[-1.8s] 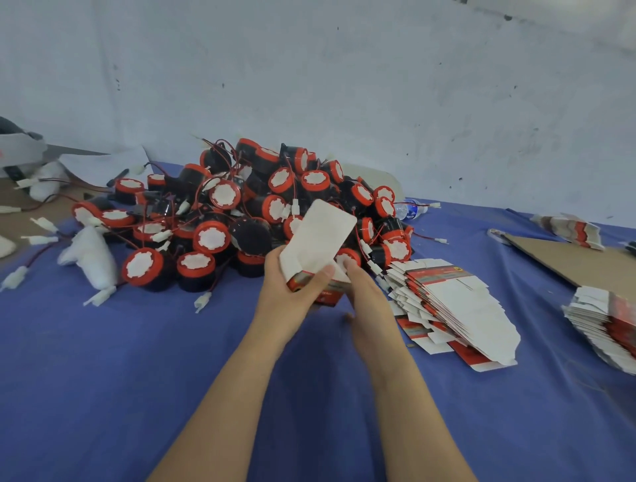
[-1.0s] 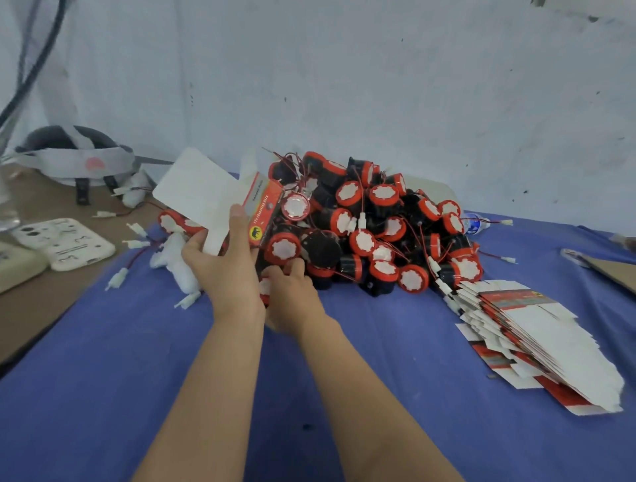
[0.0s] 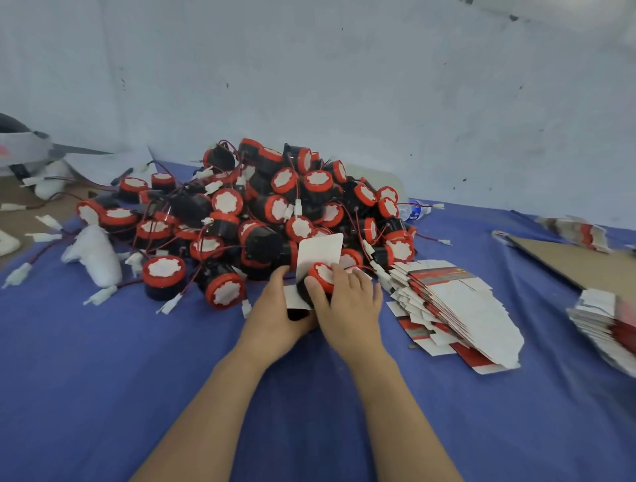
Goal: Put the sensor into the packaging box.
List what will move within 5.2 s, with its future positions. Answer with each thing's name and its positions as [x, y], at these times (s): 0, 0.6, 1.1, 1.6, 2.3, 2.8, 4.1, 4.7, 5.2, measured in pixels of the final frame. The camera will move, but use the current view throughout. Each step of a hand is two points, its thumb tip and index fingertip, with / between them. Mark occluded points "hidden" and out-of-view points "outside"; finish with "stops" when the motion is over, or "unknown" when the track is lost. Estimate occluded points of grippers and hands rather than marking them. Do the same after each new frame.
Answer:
red and white packaging box: [310, 288] [315, 296] [320, 306] stops
red and black wired sensor: [317, 282] [313, 296] stops
left hand: [324, 313]/[292, 261] [321, 298]/[271, 252] [313, 295]/[255, 251] [314, 294]/[255, 252] [314, 295]/[256, 251] [314, 296]/[258, 251] [315, 295]/[258, 250] [314, 293]/[261, 248] [313, 292]/[258, 244]
right hand: [309, 277]/[331, 257] [326, 278]/[329, 299] [391, 268]/[390, 271] [354, 261]/[337, 262] [342, 269]/[338, 257] [334, 277]/[330, 265] [342, 292]/[334, 299] [338, 287]/[335, 283] [339, 284]/[367, 254]

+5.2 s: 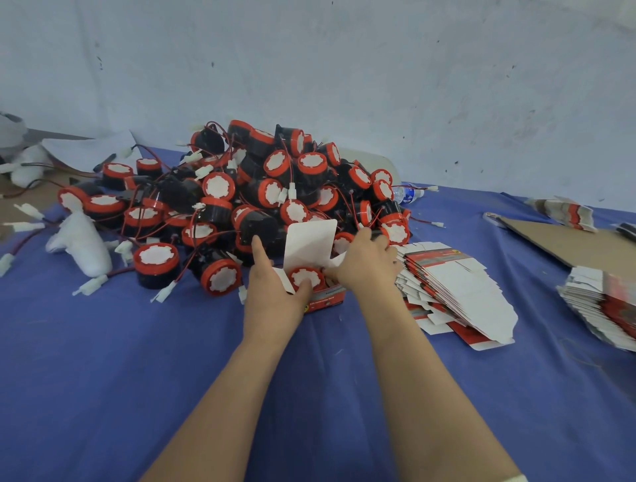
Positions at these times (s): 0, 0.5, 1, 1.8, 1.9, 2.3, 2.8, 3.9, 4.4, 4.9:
left hand: [311, 275]/[253, 228] [285, 248]/[285, 224] [296, 261]/[299, 238] [322, 280]/[313, 255] [319, 281]/[310, 254] [314, 277]/[309, 257] [305, 283]/[327, 267] [313, 274]/[281, 247] [325, 290]/[307, 253] [323, 286]/[303, 251]
right hand: [336, 267]/[364, 236] [327, 254]/[327, 263] [333, 275]/[339, 240] [329, 282]/[327, 253] [337, 277]/[331, 251] [334, 277]/[331, 255] [338, 271]/[325, 271] [335, 284]/[332, 260] [346, 282]/[336, 268] [344, 272]/[337, 277]

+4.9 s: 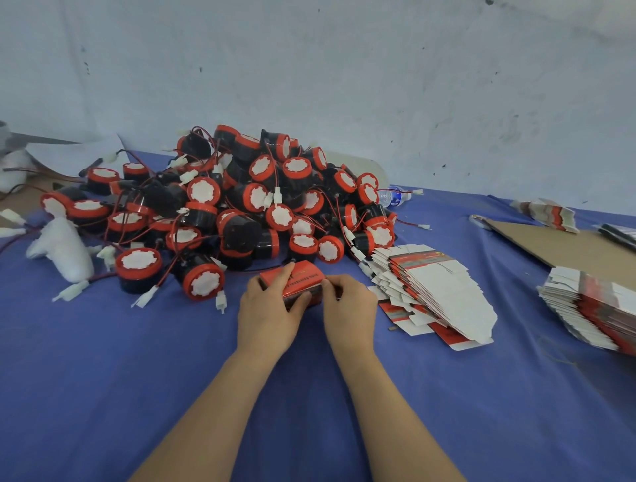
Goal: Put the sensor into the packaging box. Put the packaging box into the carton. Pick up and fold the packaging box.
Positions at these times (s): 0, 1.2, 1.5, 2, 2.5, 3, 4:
red and white packaging box: [445, 287] [445, 287] [445, 287] [445, 287] [427, 271] [435, 263] [278, 244]

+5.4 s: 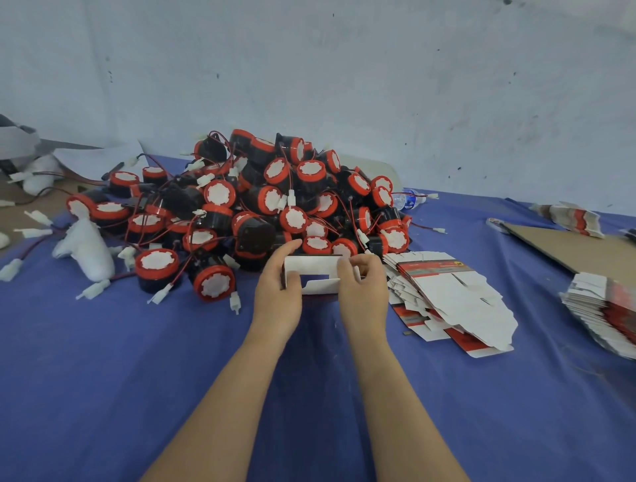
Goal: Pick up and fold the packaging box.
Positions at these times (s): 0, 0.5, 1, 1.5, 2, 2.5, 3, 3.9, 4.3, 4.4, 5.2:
red and white packaging box: [316, 275] [314, 275] [330, 281] [317, 281] [327, 275] [315, 272] [318, 262] [314, 263] [317, 265] [317, 270] [321, 286]
left hand: [289, 269]/[299, 235] [292, 268]/[309, 241] [322, 256]/[317, 231] [303, 273]/[298, 253] [329, 263]/[326, 238] [306, 271]/[295, 237] [295, 249]/[301, 237] [317, 258]/[301, 261] [289, 261]/[296, 258] [285, 261]/[288, 255] [310, 262]/[303, 257]
right hand: [341, 254]/[342, 259] [330, 262]/[329, 245] [332, 284]/[334, 261] [328, 284]/[332, 254] [335, 275]/[328, 257] [319, 265]/[326, 243] [323, 259]/[321, 248] [309, 284]/[329, 232] [333, 255]/[343, 229] [350, 250]/[354, 239] [333, 272]/[343, 299]

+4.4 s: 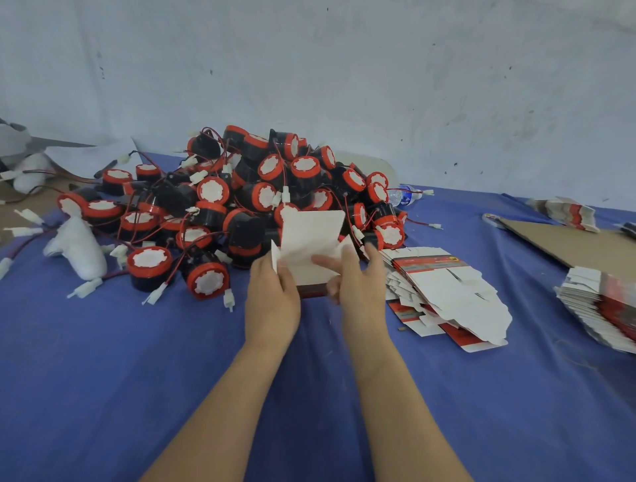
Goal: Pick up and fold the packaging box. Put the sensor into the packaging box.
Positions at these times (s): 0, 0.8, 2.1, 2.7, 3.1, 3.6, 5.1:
red and white packaging box: [312, 266] [315, 283] [312, 289] [254, 241] [182, 231] [306, 240] [287, 288]
red and black wired sensor: [205, 277] [205, 277] [205, 277] [205, 277] [295, 265] [404, 250] [270, 279]
left hand: [279, 257]/[282, 251] [304, 258]/[298, 253] [306, 247]/[303, 253] [193, 206]/[243, 189] [116, 218]/[172, 192] [293, 241]/[302, 239] [284, 270]/[262, 256]
right hand: [344, 246]/[348, 235] [328, 268]/[337, 295] [341, 239]/[316, 256] [341, 239]/[310, 246] [209, 271]/[208, 252] [425, 237]/[402, 242] [324, 252]/[314, 265]

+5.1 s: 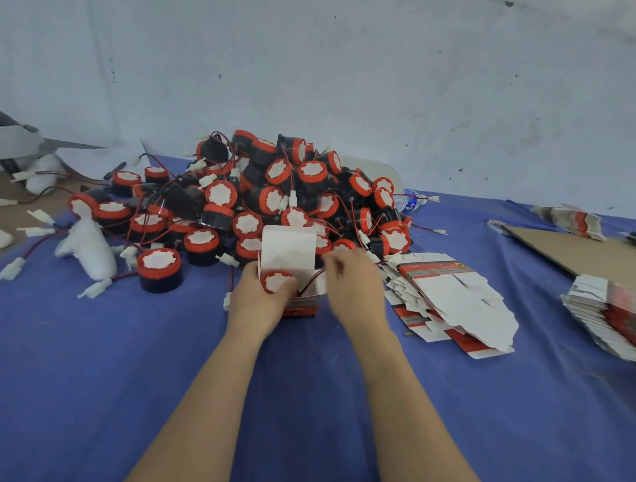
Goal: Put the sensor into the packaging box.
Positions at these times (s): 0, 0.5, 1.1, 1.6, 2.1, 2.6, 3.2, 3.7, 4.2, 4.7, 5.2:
red and white packaging box: [293, 291] [291, 292] [294, 292] [293, 292] [294, 293] [298, 296] [301, 297] stops
red and black wired sensor: [278, 282] [276, 283] [277, 283] [276, 283] [277, 283] [280, 285] [287, 287] stops
left hand: [291, 274]/[269, 259] [289, 274]/[268, 261] [290, 274]/[268, 261] [292, 273]/[270, 261] [293, 275]/[270, 263] [296, 273]/[276, 266] [314, 280]/[278, 264] [301, 272]/[280, 267] [302, 275]/[280, 269] [290, 280]/[280, 269] [291, 279]/[279, 269]
right hand: [331, 256]/[321, 269] [313, 254]/[307, 250] [348, 252]/[344, 234] [299, 255]/[299, 260] [324, 274]/[302, 269] [329, 282]/[312, 282] [322, 276]/[320, 257] [326, 270]/[330, 248] [315, 275]/[304, 273] [315, 275]/[310, 271] [317, 284]/[310, 281]

